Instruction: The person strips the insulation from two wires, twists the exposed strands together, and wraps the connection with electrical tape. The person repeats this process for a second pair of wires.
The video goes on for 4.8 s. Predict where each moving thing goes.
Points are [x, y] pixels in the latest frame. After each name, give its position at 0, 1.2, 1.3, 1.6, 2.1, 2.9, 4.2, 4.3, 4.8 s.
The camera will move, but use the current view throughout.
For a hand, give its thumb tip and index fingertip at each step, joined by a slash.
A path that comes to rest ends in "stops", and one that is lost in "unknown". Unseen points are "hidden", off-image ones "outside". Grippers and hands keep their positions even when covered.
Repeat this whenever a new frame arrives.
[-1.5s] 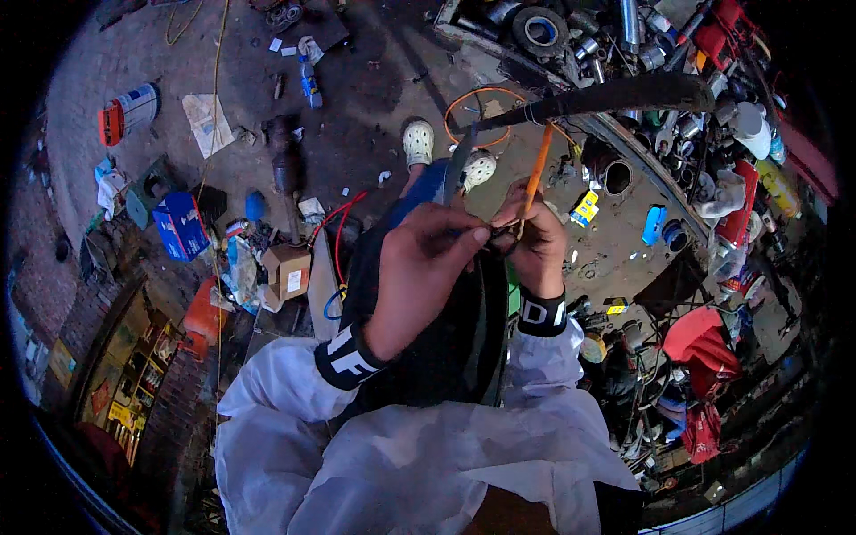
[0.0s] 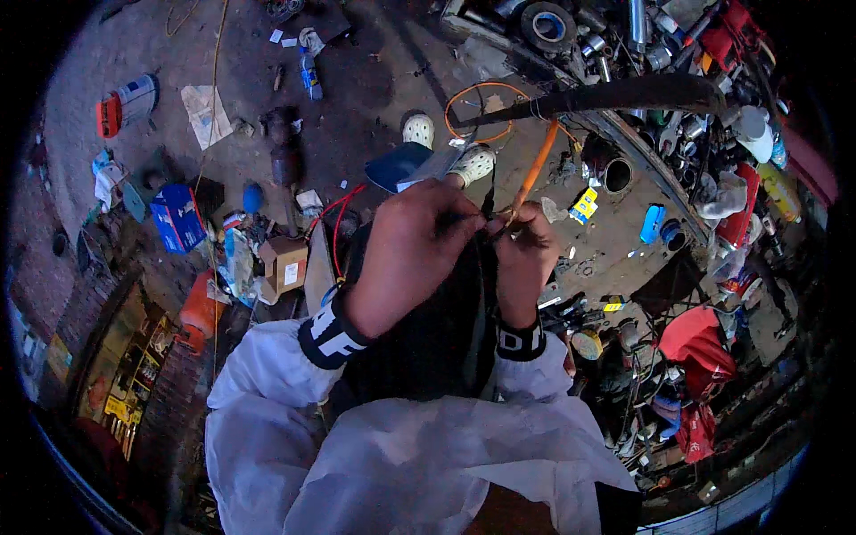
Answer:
orange power cable: [535, 169] [537, 168] [536, 168] [546, 148] [545, 145] [529, 172] [548, 181] stops
strip of black electrical tape: [490, 203] [482, 224] [482, 224] [475, 201] [502, 216] [494, 244] [509, 222] [511, 223] [501, 214]
blue flat wired device with white label: [412, 165] [418, 175] [415, 174] [420, 165] [416, 182] [445, 174] [443, 177] [442, 169] [428, 171]
left hand: [468, 225]/[465, 215] [479, 234]/[464, 227] [481, 235]/[464, 227] [484, 238]/[471, 229] [479, 247]/[474, 228] [475, 251]/[482, 242] [494, 239]/[489, 224] [496, 237]/[491, 221] [487, 226]/[482, 206]
right hand: [488, 224]/[504, 214] [524, 234]/[541, 194] [528, 229]/[547, 193] [500, 222]/[502, 202] [513, 233]/[521, 217] [528, 268]/[523, 260] [610, 117]/[627, 104] [613, 122]/[630, 108] [551, 192]/[555, 185]

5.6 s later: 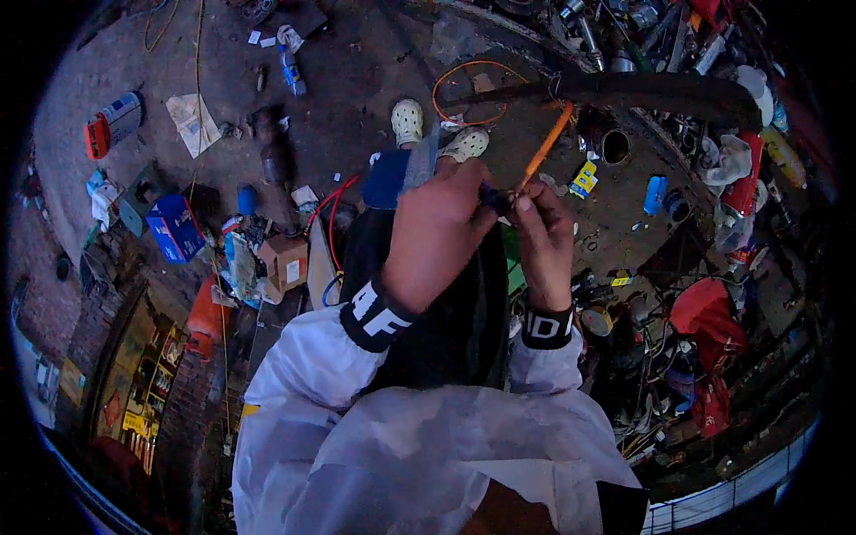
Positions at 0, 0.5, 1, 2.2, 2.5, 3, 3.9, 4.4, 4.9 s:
strip of black electrical tape: [495, 199] [505, 211] [496, 207] [480, 187] [485, 191] [483, 196] [494, 203] [494, 196] [509, 211]
blue flat wired device with white label: [401, 171] [454, 153] [461, 148] [410, 162] [450, 133] [418, 154] [400, 164] [435, 152] [455, 160]
left hand: [486, 208]/[479, 185] [491, 214]/[485, 202] [486, 213]/[474, 193] [470, 201]/[460, 177] [474, 203]/[467, 178] [474, 210]/[467, 174] [469, 205]/[470, 191] [476, 204]/[472, 192] [497, 217]/[493, 214]
right hand: [521, 198]/[515, 193] [504, 216]/[512, 202] [518, 191]/[499, 186] [482, 184]/[476, 167] [485, 172]/[478, 155] [494, 197]/[481, 169] [496, 206]/[497, 186] [494, 192]/[493, 180] [500, 163]/[519, 126]

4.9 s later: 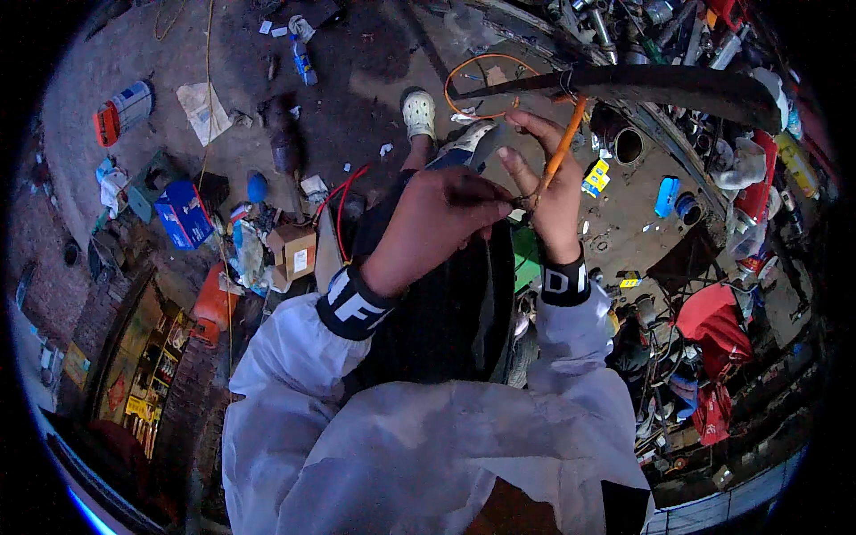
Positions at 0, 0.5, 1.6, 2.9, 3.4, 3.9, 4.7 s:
orange power cable: [562, 148] [563, 140] [560, 149] [542, 149] [539, 142] [547, 143] [548, 145]
strip of black electrical tape: [516, 205] [510, 184] [521, 221] [510, 220] [521, 218] [510, 213] [505, 193]
blue flat wired device with white label: [461, 151] [409, 148] [434, 147] [455, 158] [424, 150] [405, 159] [422, 143]
left hand: [503, 210]/[500, 207] [493, 215]/[494, 194] [501, 220]/[501, 203] [496, 229]/[495, 214] [492, 222]/[485, 208] [488, 213]/[482, 189] [493, 206]/[488, 188]
right hand: [508, 156]/[528, 118] [517, 221]/[530, 187] [527, 259]/[530, 238] [538, 259]/[535, 243] [543, 196]/[535, 187] [528, 206]/[520, 199] [519, 204]/[524, 197]

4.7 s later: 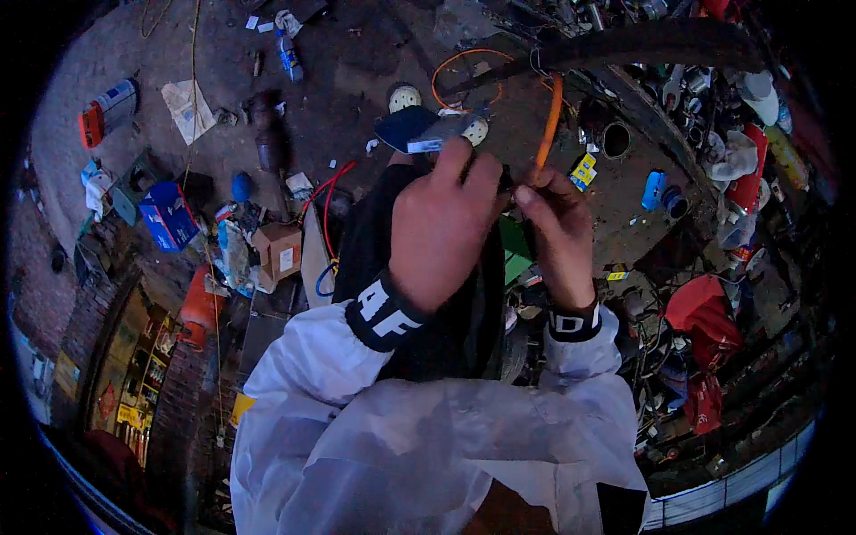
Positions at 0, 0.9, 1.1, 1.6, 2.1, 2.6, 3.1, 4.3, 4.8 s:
orange power cable: [548, 134] [545, 128] [542, 126] [526, 183] [524, 178] [503, 167] [530, 123] [505, 120] [514, 114]
strip of black electrical tape: [506, 182] [496, 173] [492, 177] [497, 184] [483, 179] [476, 162] [484, 205] [475, 192] [488, 189]
blue flat wired device with white label: [420, 131] [411, 133] [423, 131] [415, 134] [409, 129] [393, 144] [394, 143] [446, 115] [408, 140]
left hand: [492, 196]/[488, 177] [487, 212]/[483, 192] [483, 221]/[488, 199] [485, 234]/[501, 205] [474, 233]/[482, 208] [462, 214]/[469, 192] [456, 204]/[456, 186] [477, 203]/[468, 186] [475, 196]/[466, 178]
right hand: [519, 193]/[523, 186] [514, 193]/[518, 182] [543, 174]/[559, 156] [508, 143]/[499, 133] [480, 159]/[475, 157] [498, 128]/[493, 108] [515, 240]/[515, 227] [533, 237]/[521, 197] [501, 187]/[508, 182]

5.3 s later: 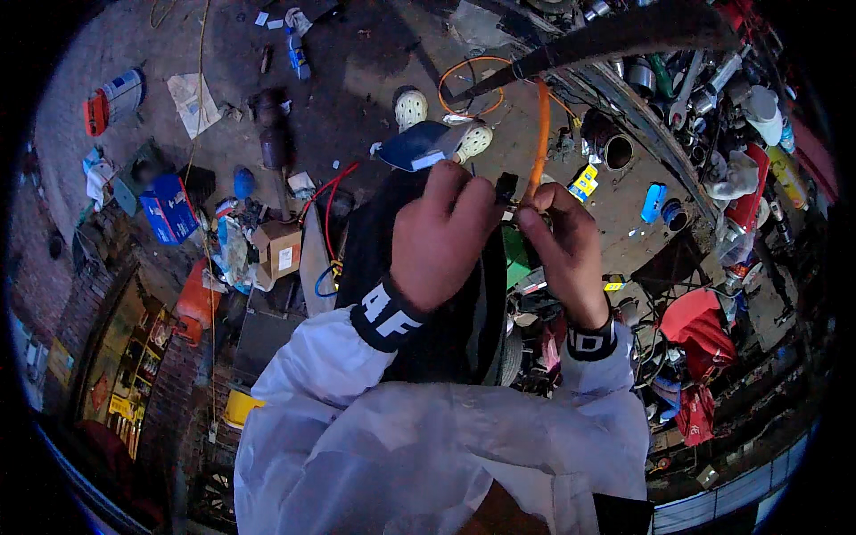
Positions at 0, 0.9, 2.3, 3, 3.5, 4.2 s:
orange power cable: [542, 142] [600, 121] [585, 143] [580, 149] stops
strip of black electrical tape: [506, 187] [530, 187] [522, 204] [523, 202] [518, 201] [528, 202]
blue flat wired device with white label: [421, 144] [469, 120] [441, 148] [466, 143] [460, 139] [435, 148]
left hand: [490, 210]/[484, 196] [516, 235]/[525, 221] [499, 203]/[510, 173] [511, 213]/[514, 191] [512, 210]/[508, 188] [509, 201]/[515, 180]
right hand: [522, 214]/[528, 209] [551, 158]/[540, 121] [531, 229]/[538, 209] [528, 228]/[544, 215] [538, 203]/[535, 191] [534, 209]/[531, 197]

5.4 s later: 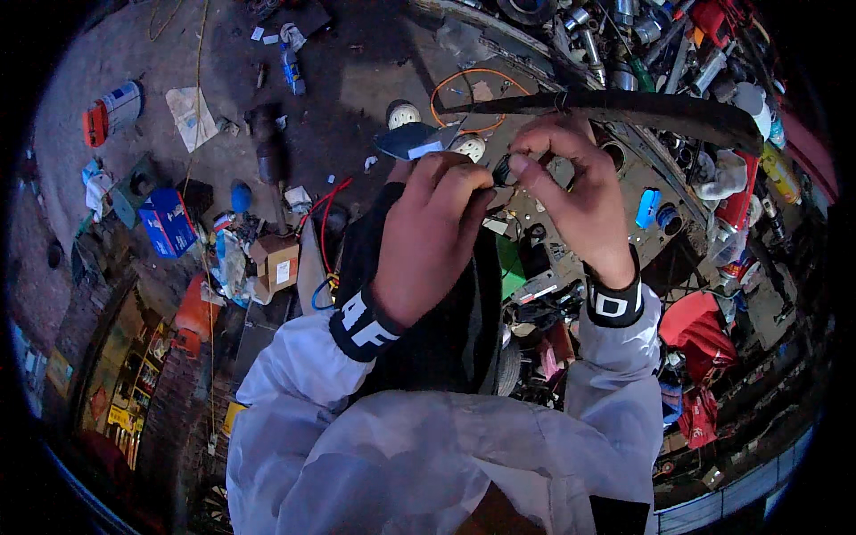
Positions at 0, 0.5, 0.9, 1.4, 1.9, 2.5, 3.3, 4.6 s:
orange power cable: [546, 158] [564, 135] [558, 153] [552, 162] [549, 158] [537, 164] [556, 153] [555, 158]
strip of black electrical tape: [502, 171] [496, 203] [503, 208] [499, 204] [507, 194] [498, 185] [505, 198] [491, 202]
blue flat wired device with white label: [416, 140] [412, 164] [465, 139] [475, 133] [420, 146] [424, 128] [435, 148] [476, 143]
left hand: [483, 197]/[481, 181] [479, 200]/[481, 181] [494, 210]/[496, 199] [498, 215]/[491, 191] [484, 208]/[493, 194] [478, 196]/[487, 174] [491, 210]/[492, 190] [475, 216]/[486, 176]
right hand: [515, 169]/[519, 154] [514, 218]/[514, 205] [526, 225]/[516, 215] [533, 210]/[534, 200] [533, 198]/[540, 196] [519, 184]/[520, 168] [523, 221]/[515, 210] [517, 195]/[512, 184]

